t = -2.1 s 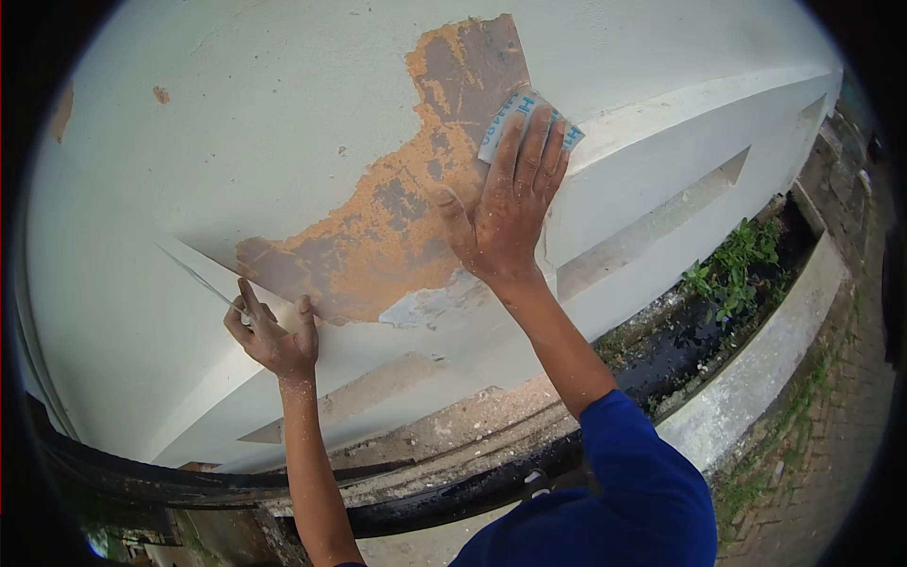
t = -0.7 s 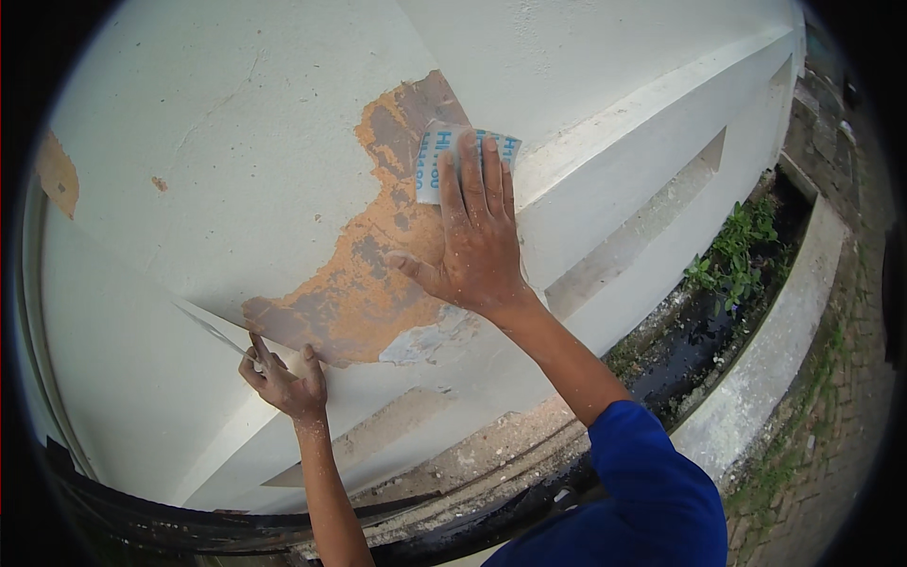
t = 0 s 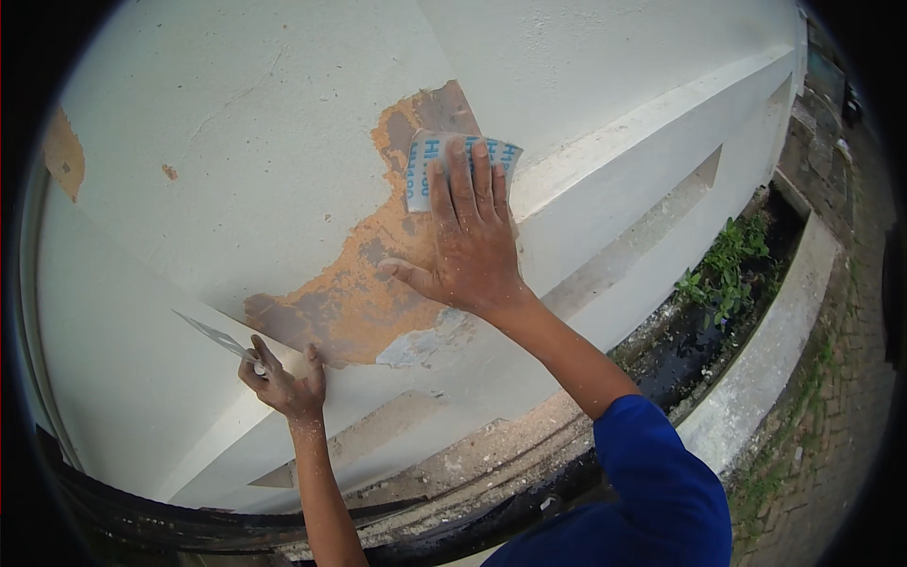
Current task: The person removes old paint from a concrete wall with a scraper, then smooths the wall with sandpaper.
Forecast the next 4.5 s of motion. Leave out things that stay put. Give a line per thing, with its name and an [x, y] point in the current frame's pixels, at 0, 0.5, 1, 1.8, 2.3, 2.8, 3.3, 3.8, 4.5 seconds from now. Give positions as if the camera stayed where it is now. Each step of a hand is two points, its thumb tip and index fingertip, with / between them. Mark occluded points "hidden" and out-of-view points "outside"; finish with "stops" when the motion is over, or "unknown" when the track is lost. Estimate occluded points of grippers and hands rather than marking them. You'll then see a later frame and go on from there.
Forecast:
metal paint scraper with cream handle: [231, 344] [256, 336] [257, 333] [272, 323] [241, 366] [490, 486] [428, 536] outside [445, 511]
sandpaper sheet with blue-printed back: [461, 172] [426, 209] [449, 89] [406, 284] [470, 447] [527, 507] [349, 449] [275, 367] [259, 403]
left hand: [303, 345]/[253, 335] [314, 345]/[271, 327] [321, 343]/[278, 325] [310, 351]/[277, 323] [312, 387]/[291, 365] [515, 523]/[517, 513] [457, 544]/[429, 532] outside/[422, 565] [456, 526]/[466, 520]
right hand: [389, 283]/[427, 179] [383, 295]/[391, 198] [370, 194]/[412, 87] [383, 322]/[377, 308] [497, 447]/[474, 440] [550, 512]/[544, 505] [355, 464]/[356, 452] [265, 396]/[262, 386] [451, 515]/[447, 495]

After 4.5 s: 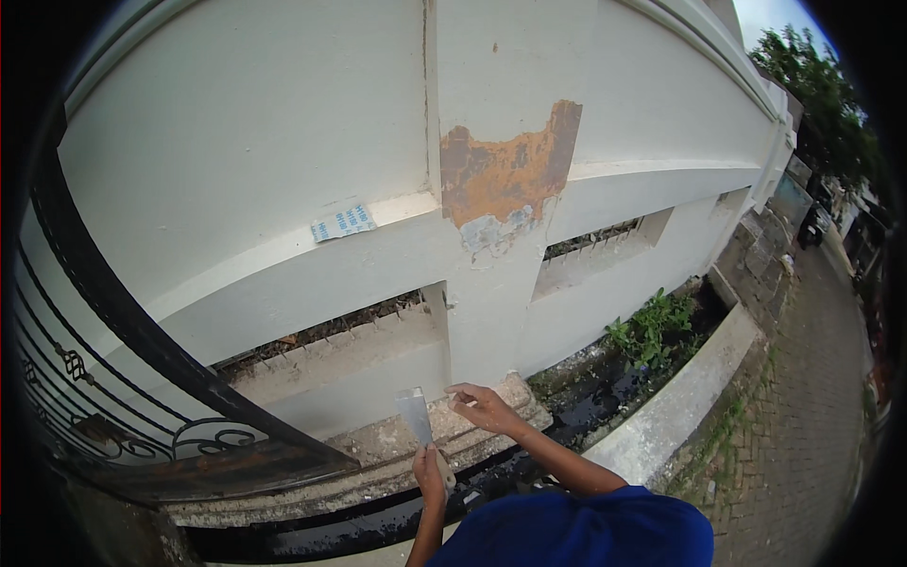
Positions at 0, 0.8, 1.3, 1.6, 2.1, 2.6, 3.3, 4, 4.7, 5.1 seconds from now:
metal paint scraper with cream handle: [421, 431] [537, 296] [384, 378] [423, 413] [478, 413] [496, 391] [455, 159] [466, 149] [536, 363] [572, 324]
left hand: [431, 447]/[440, 444] [524, 269]/[501, 251] [401, 378]/[417, 388] [437, 413]/[450, 425] [493, 415]/[503, 423] [509, 393]/[516, 396] [471, 169]/[469, 153] [475, 163]/[468, 145] [542, 371]/[544, 369] [558, 302]/[558, 309]
right hand: [452, 407]/[446, 391] [537, 343]/[545, 326] [512, 146]/[552, 121] [439, 215]/[437, 174] [475, 209]/[457, 174] [463, 269]/[440, 251] [509, 134]/[534, 97] [490, 251]/[488, 226] [555, 404]/[547, 375] [599, 353]/[573, 342]

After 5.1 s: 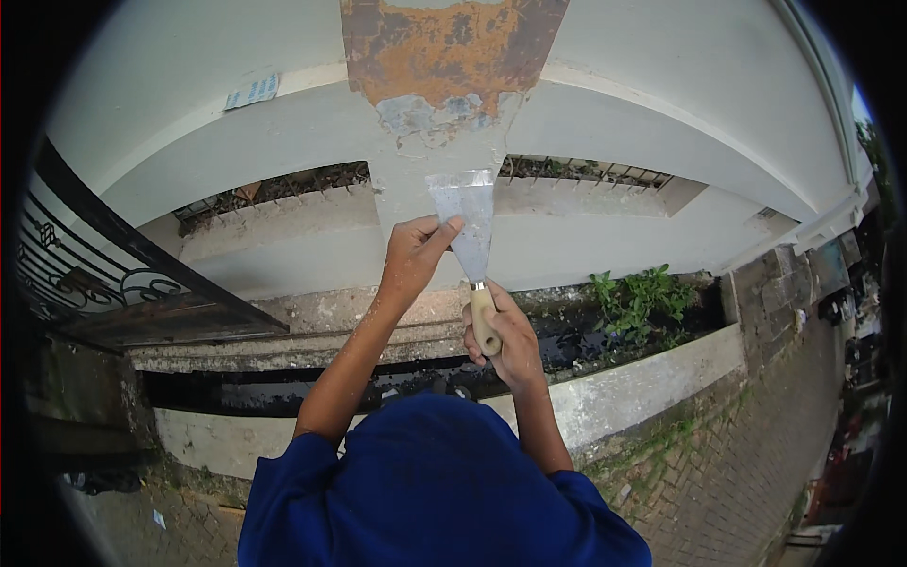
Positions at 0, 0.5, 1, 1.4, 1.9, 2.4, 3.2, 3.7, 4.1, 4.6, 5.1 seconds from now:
metal paint scraper with cream handle: [473, 255] [493, 275] [490, 294] [503, 270] [469, 221] [433, 102] [438, 88] [427, 86] [431, 89] [431, 81] [430, 73]
left hand: [459, 222]/[466, 231] [483, 239]/[486, 243] [487, 285]/[486, 279] [476, 231]/[468, 223] [365, 73]/[360, 30] [379, 78]/[381, 45] [376, 78]/[383, 52] stops
right hand: [491, 306]/[473, 278] [521, 312]/[487, 291] [495, 338]/[487, 317] [505, 308]/[496, 289] [473, 257]/[477, 231] [426, 131]/[454, 106] [428, 117]/[456, 96] [420, 112]/[443, 90] [423, 112]/[456, 90] [424, 106]/[454, 86] [424, 100]/[455, 79]

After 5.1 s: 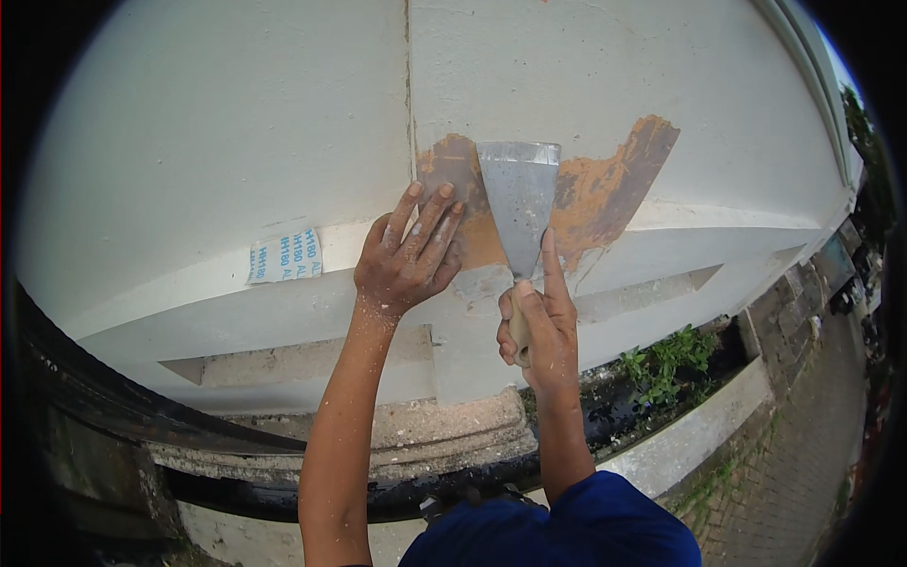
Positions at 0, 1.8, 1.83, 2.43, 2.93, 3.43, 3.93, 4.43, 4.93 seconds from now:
metal paint scraper with cream handle: [522, 241] [518, 279] [518, 273] [525, 257] [529, 275] [523, 248] [517, 245] [526, 260] [522, 250]
left hand: [445, 240]/[454, 206] [451, 233]/[441, 186] stops
right hand: [526, 288]/[545, 244] [519, 304]/[539, 263] [520, 309]/[540, 268] [529, 294]/[546, 254] [533, 308]/[550, 266] [527, 289]/[544, 246] [522, 287]/[542, 242] [531, 299]/[547, 256] [529, 293]/[547, 247]

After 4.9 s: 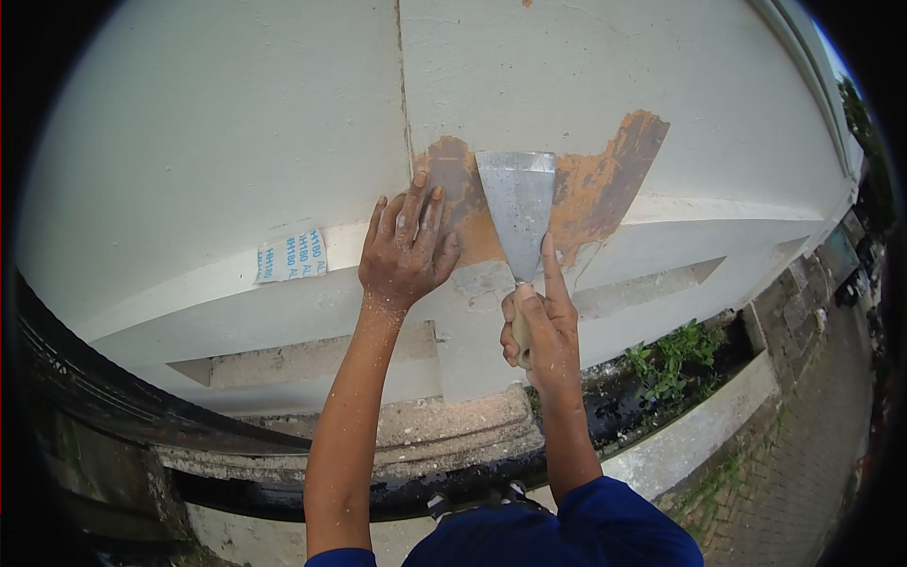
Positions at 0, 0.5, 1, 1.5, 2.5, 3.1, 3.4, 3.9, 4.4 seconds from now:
metal paint scraper with cream handle: [520, 245] [518, 243] [513, 259] [514, 246] [516, 266] [517, 255] [521, 249] [509, 226] [514, 248]
right hand: [528, 287]/[545, 242] [523, 285]/[542, 241] [517, 294]/[536, 253] [517, 287]/[538, 244] [517, 301]/[537, 257] [518, 289]/[540, 248] [526, 287]/[545, 243] [513, 269]/[533, 224] [518, 288]/[538, 245]

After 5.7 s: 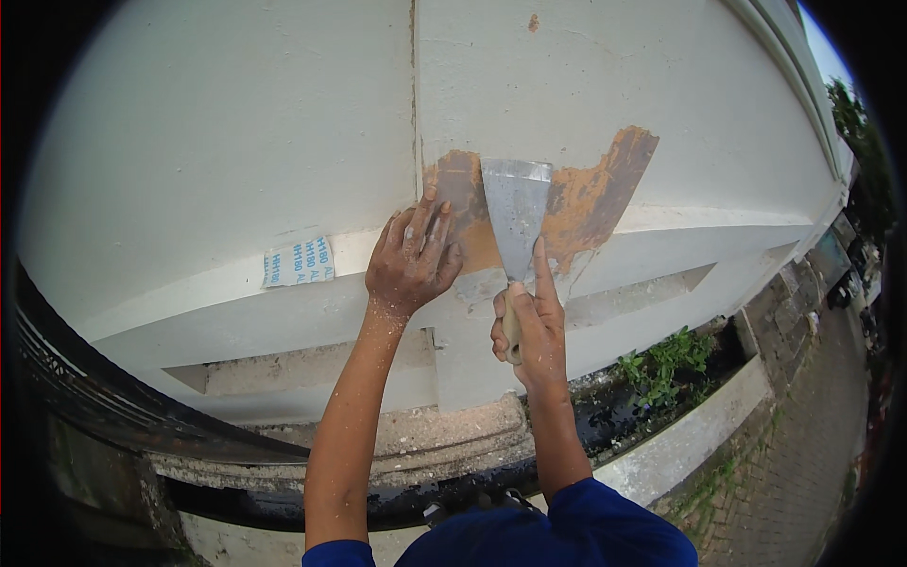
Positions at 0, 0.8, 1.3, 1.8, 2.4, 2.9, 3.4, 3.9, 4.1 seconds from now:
metal paint scraper with cream handle: [516, 247] [516, 246] [508, 244] [508, 256] [488, 245] [477, 238] [566, 417] [621, 475] [645, 468]
left hand: [447, 243]/[444, 204] [444, 241]/[440, 204] [445, 242]/[445, 205] [445, 239]/[447, 206] [445, 239]/[436, 197] [447, 240]/[440, 200] [434, 238]/[437, 197] [477, 193]/[444, 133] [525, 270]/[523, 219]
right hand: [518, 284]/[537, 245] [518, 284]/[538, 244] [511, 283]/[532, 241] [507, 292]/[531, 248] [492, 285]/[512, 240] [479, 277]/[502, 233] [562, 437]/[580, 409] [612, 495]/[628, 474] [637, 489]/[652, 470]

